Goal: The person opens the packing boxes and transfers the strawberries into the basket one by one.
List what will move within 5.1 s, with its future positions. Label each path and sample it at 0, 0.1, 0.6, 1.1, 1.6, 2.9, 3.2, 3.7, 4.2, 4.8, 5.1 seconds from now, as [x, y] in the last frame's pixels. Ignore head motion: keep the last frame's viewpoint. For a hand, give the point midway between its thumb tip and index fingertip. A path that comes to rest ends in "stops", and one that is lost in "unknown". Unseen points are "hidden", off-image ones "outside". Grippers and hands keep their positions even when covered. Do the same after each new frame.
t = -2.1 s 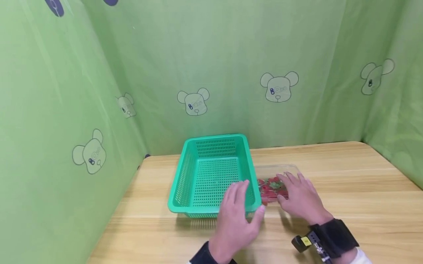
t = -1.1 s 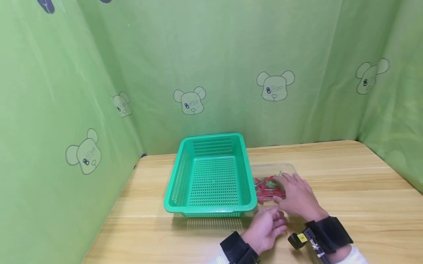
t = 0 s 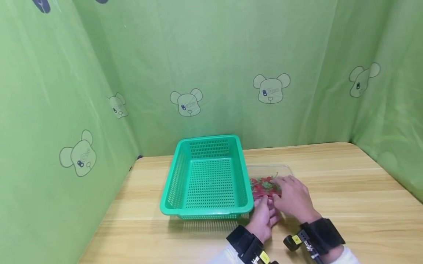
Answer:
clear plastic clamshell box: [271, 186] [271, 186] [271, 186] [273, 187] [274, 188] [281, 188] stops
left hand: [278, 195] [279, 195] [281, 196] [286, 203] [290, 203] [309, 227] [295, 220] [227, 181] [181, 180] [178, 191] [178, 192]
right hand: [283, 187] [283, 187] [284, 185] [290, 179] [297, 169] [304, 163] [300, 167] [298, 188] [296, 196] [294, 199] [294, 199]

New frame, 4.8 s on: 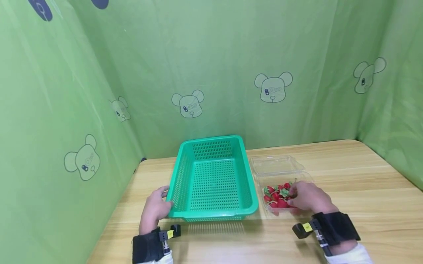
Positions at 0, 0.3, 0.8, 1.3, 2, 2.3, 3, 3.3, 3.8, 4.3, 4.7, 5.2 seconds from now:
large red strawberry: [295, 199] [295, 197] [296, 195] [296, 193] [295, 191] [293, 190] [288, 189] [286, 187] [283, 187] [280, 186] [277, 185] [273, 184]
right hand: [299, 199] [299, 199] [299, 198] [299, 196] [298, 194] [297, 192] [293, 187] [292, 185] [290, 183] [287, 181] [285, 181] [281, 180]

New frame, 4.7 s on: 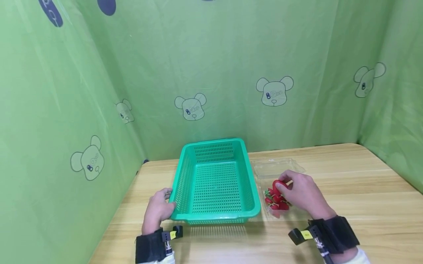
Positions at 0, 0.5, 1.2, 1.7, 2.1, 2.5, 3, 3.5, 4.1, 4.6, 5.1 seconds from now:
large red strawberry: [278, 186] [274, 185] [268, 186] [259, 186] [255, 187] [250, 187] [247, 190] [244, 193] [243, 195] [207, 210] [207, 210]
right hand: [286, 183] [283, 182] [277, 183] [270, 183] [266, 183] [261, 186] [257, 188] [255, 191] [252, 193] [255, 191] [260, 188]

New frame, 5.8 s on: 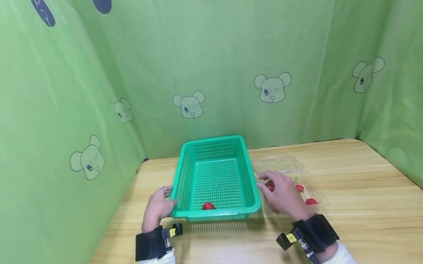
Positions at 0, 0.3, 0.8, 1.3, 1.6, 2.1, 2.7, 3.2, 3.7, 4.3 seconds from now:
right hand: [268, 181] [272, 182] [278, 194] [278, 200] [278, 200] [279, 202] [280, 201] [280, 201] [279, 198] [279, 192]

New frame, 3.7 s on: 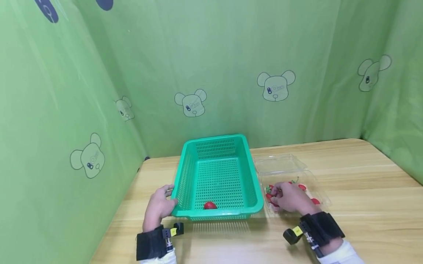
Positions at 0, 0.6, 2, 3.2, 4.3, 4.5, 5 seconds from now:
small red strawberry: [275, 202] [275, 199] [272, 194] [270, 186] [263, 184] [260, 184] [253, 186]
right hand: [281, 198] [281, 192] [280, 186] [280, 179] [272, 178] [270, 179] [264, 181]

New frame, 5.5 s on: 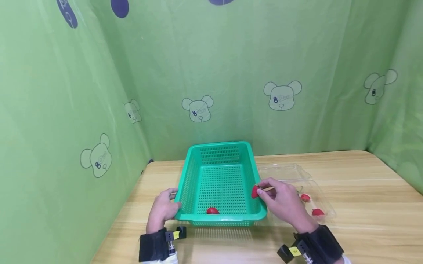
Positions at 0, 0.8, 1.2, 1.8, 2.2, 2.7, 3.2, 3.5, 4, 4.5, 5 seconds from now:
red strawberry: [287, 212] [287, 212] [287, 212] [287, 212] [287, 212] [287, 212] [287, 211] [287, 210] [286, 207] [287, 203] [285, 203]
right hand: [268, 188] [275, 185] [279, 185] [284, 189] [289, 195] [293, 203] [289, 206] [291, 208] [291, 205] [292, 203] [291, 201]

